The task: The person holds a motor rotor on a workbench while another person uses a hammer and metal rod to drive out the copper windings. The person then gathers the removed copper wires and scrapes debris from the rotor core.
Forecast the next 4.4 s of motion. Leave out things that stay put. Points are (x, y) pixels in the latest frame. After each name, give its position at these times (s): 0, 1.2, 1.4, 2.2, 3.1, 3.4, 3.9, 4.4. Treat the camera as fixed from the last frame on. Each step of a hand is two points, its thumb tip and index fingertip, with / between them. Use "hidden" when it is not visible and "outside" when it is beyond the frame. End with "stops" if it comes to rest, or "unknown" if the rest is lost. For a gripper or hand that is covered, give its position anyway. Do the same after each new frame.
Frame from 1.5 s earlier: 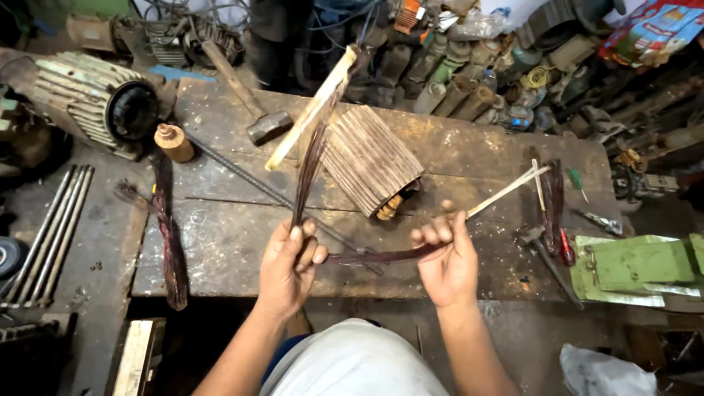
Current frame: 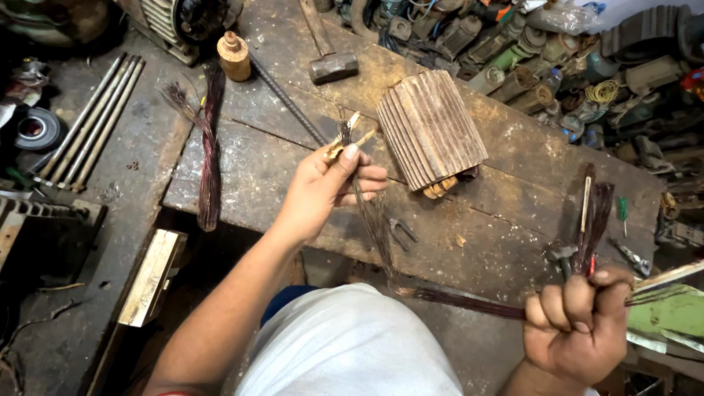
dark copper wire bundle: (412, 291) (464, 241) (454, 253) (499, 266) (472, 262) (468, 228) (419, 214) (363, 220)
pale insulation strip: (348, 136) (345, 191) stops
split pale insulation strip: (667, 279) (497, 149) (472, 163) hidden (541, 181) stops
left hand: (349, 150)/(365, 163) (554, 147)/(556, 147) (489, 71)/(504, 78) (389, 230)/(369, 214) (434, 224)/(420, 224) (452, 251)/(428, 248) (384, 224)/(373, 225) (322, 257)/(306, 231)
right hand: (629, 295)/(600, 297) (463, 240)/(451, 229) (464, 233)/(448, 222) (649, 213)/(631, 213) (529, 235)/(533, 223) (483, 203)/(478, 194) (439, 194)/(434, 195) (374, 210)/(367, 208)

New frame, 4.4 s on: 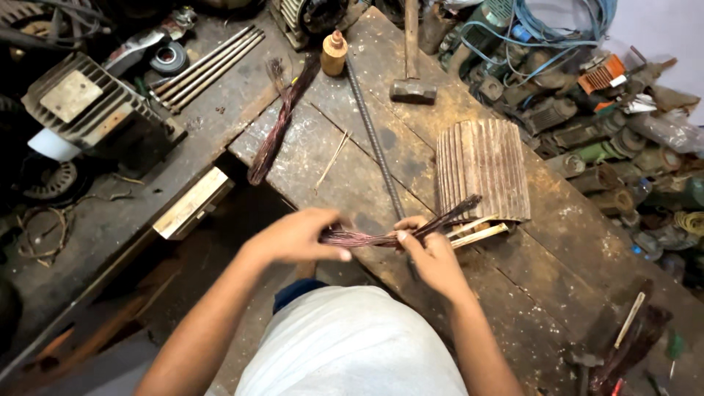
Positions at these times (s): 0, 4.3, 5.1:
dark copper wire bundle: (391, 236) hidden (354, 141)
twisted dark copper wire bundle: (280, 121) hidden (452, 251)
left hand: (342, 251)/(337, 224) (416, 239)/(416, 229) (449, 263)/(448, 241)
right hand: (405, 233)/(399, 229) (423, 286)/(415, 271) (438, 297)/(474, 270)

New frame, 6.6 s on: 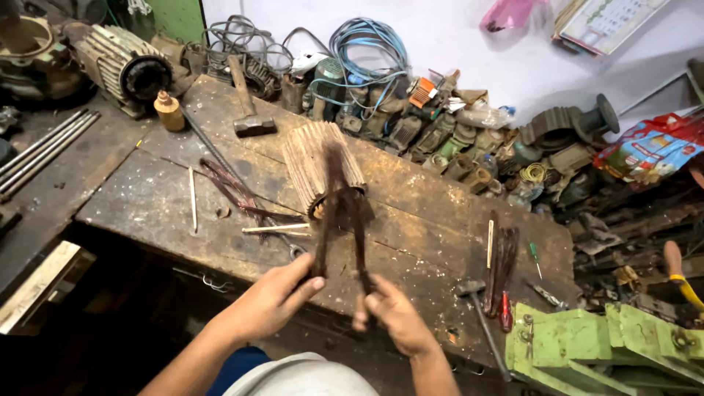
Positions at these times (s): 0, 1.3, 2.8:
dark copper wire bundle: (233, 192) (233, 192) (171, 163)
twisted dark copper wire bundle: (339, 236) (268, 198) (129, 132)
left hand: (319, 280)/(318, 277) (285, 205)/(287, 208) (150, 129)/(151, 137)
right hand: (367, 295)/(354, 272) (295, 240)/(290, 200) (250, 184)/(253, 162)

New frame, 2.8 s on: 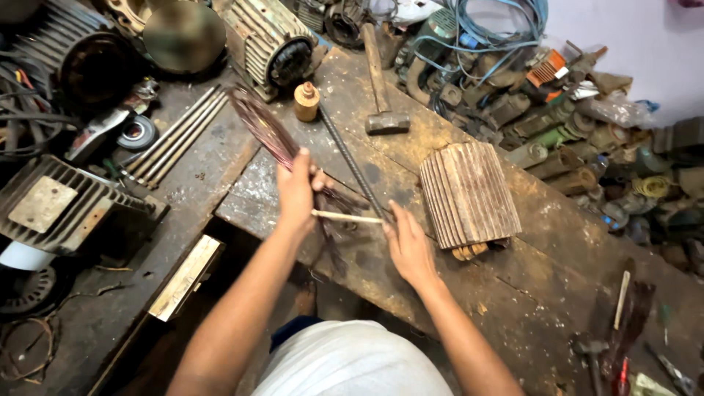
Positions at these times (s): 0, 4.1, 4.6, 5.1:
dark copper wire bundle: (303, 176) hidden hidden (280, 208)
twisted dark copper wire bundle: (284, 152) hidden hidden (290, 204)
split pale insulation strip: (347, 217) (347, 217) (387, 184) (413, 200)
right hand: (386, 226)/(393, 201) (388, 293)/(384, 281) (397, 248)/(410, 242) (459, 303)/(468, 288)

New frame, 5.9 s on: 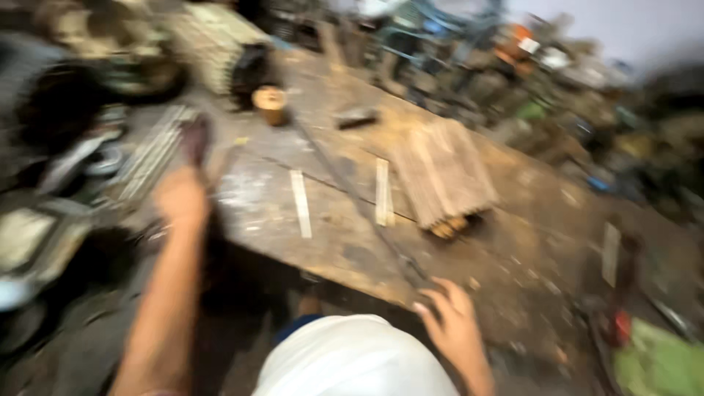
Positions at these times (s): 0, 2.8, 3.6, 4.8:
ribbed cylindrical motor housing: (443, 176) (443, 176) (446, 175) (489, 237)
dark copper wire bundle: (185, 181) hidden (200, 197) (200, 197)
twisted dark copper wire bundle: (189, 171) hidden (200, 184) (200, 184)
left hand: (190, 180)/(186, 182) (417, 275)/(413, 273) (426, 143)/(406, 122) (489, 169)/(455, 179)
right hand: (420, 310)/(424, 293) (500, 344)/(502, 347) (491, 311)/(497, 323) (506, 301)/(510, 295)

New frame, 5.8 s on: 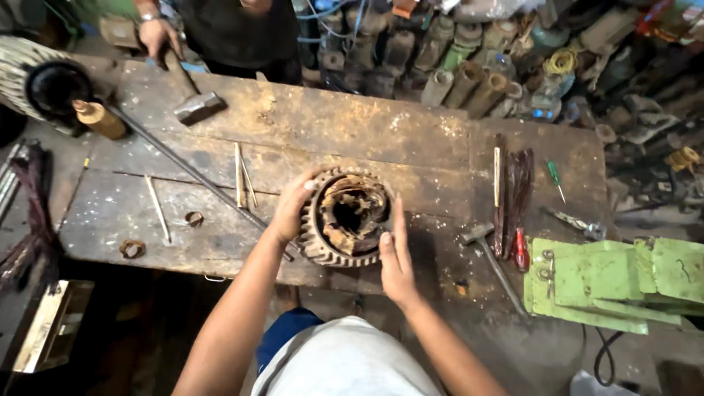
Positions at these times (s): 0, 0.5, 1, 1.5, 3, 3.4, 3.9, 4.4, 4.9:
ribbed cylindrical motor housing: (344, 218) (292, 214) (312, 209) (307, 221) (274, 209) (294, 217) (308, 214) (295, 212) (316, 220)
left hand: (307, 186)/(326, 171) (239, 201)/(251, 187) (297, 192)/(277, 192) (284, 207)/(279, 215) (248, 170)/(246, 166) (295, 212)/(286, 192) (300, 193)/(297, 184) (283, 186)/(278, 178) (310, 207)/(314, 197)
right hand: (384, 234)/(397, 200) (330, 199)/(320, 166) (360, 206)/(361, 183) (354, 227)/(359, 204) (326, 226)/(320, 212) (330, 228)/(329, 216) (334, 253)/(333, 236) (361, 259)/(359, 245) (374, 261)/(369, 251)

